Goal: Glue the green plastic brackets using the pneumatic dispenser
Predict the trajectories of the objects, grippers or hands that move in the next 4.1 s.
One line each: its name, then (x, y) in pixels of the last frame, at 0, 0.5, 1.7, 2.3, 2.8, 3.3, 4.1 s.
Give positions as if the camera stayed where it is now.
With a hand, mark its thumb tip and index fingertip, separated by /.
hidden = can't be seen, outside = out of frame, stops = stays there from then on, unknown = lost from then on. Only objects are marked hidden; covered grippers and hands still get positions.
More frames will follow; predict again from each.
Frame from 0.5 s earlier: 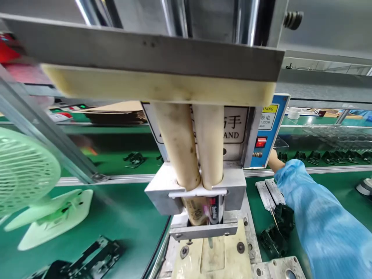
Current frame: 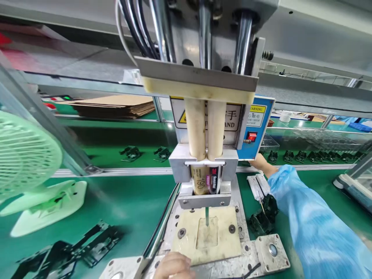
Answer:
white wiping cloth: hidden outside (290, 248) (290, 250) (292, 251) (292, 251) (295, 252)
green plastic bracket: hidden outside (210, 230) stops

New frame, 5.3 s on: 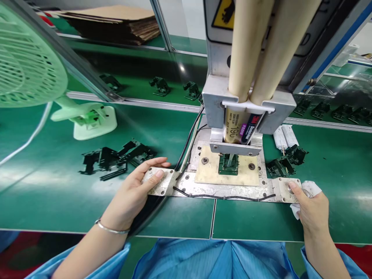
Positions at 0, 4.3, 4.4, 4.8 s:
white wiping cloth: (308, 193) (269, 197) (276, 195) (316, 206)
green plastic bracket: hidden (244, 204) (242, 203) (229, 162)
left hand: (169, 167)/(166, 160) (251, 221)/(243, 187) (250, 217)/(241, 187) (234, 168)/(226, 153)
right hand: (289, 181)/(300, 194) (257, 202)/(263, 211) (259, 201)/(264, 213) (302, 188)/(302, 206)

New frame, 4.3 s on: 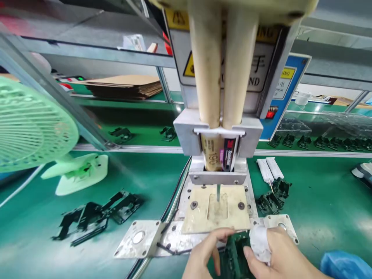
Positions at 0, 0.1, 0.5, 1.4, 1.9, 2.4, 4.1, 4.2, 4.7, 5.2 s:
white wiping cloth: (260, 243) (266, 240) (307, 248) (299, 233) (301, 234) (300, 235) (302, 235) (304, 235) stops
green plastic bracket: (237, 257) (235, 256) (219, 206) stops
left hand: outside/(234, 234) (241, 274)/(233, 234) (223, 213)/(216, 196) (151, 222)/(159, 210) (150, 220)/(155, 211) (152, 221)/(156, 212) (151, 226)/(156, 215) (154, 224)/(156, 214) (156, 221)/(157, 213) (158, 222)/(152, 210)
right hand: (249, 251)/(256, 264) (249, 250)/(257, 266) (289, 227)/(297, 250) (281, 217)/(295, 233) (278, 220)/(293, 232) (279, 218)/(298, 236) (281, 221)/(293, 227) (283, 221)/(296, 234) stops

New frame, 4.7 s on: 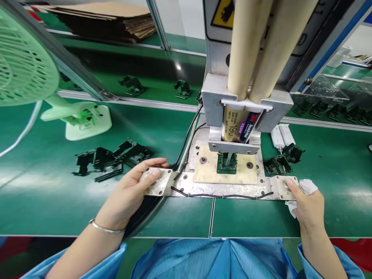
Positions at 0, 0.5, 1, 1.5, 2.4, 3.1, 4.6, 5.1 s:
white wiping cloth: (305, 191) (305, 191) (305, 191) (314, 205) (295, 276) (258, 262) hidden (269, 195)
green plastic bracket: (227, 163) (227, 163) (227, 160) (204, 254) (231, 267) (244, 237) hidden hidden
left hand: (165, 167)/(165, 162) (166, 168)/(160, 159) (232, 171)/(226, 148) (221, 202)/(236, 237) outside/(221, 232) outside/(233, 234) unknown
right hand: (287, 179)/(298, 190) (286, 179)/(298, 190) (286, 179)/(297, 189) (310, 218)/(291, 202) (274, 271)/(270, 263) (253, 265)/(246, 274) unknown

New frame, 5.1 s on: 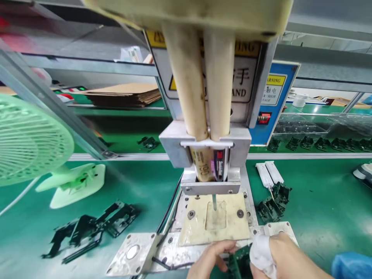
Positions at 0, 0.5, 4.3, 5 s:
white wiping cloth: (262, 254) hidden (306, 241) (308, 242)
green plastic bracket: (241, 264) (219, 223) (218, 215) (218, 215)

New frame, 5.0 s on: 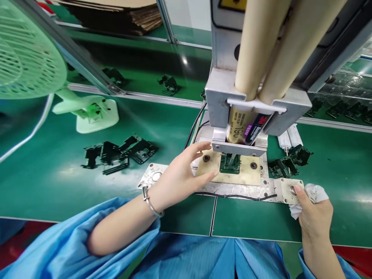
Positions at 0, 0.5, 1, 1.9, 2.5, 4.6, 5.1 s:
white wiping cloth: (312, 197) (312, 196) (312, 197) (305, 235) (272, 275) (283, 200) (327, 214)
green plastic bracket: (230, 163) (230, 163) (230, 163) (229, 222) (250, 255) hidden hidden
green plastic bracket: hidden hidden hidden hidden hidden (233, 199) (229, 158)
left hand: (217, 170)/(212, 148) (210, 161)/(206, 154) (228, 175)/(220, 144) (230, 252)/(230, 199) outside/(256, 251) (243, 208)/(239, 186) (233, 165)/(228, 147)
right hand: (294, 184)/(307, 195) (294, 184)/(306, 196) (293, 185)/(304, 194) (284, 231)/(284, 223) (258, 271)/outside (262, 197)/(268, 212) (315, 193)/(318, 215)

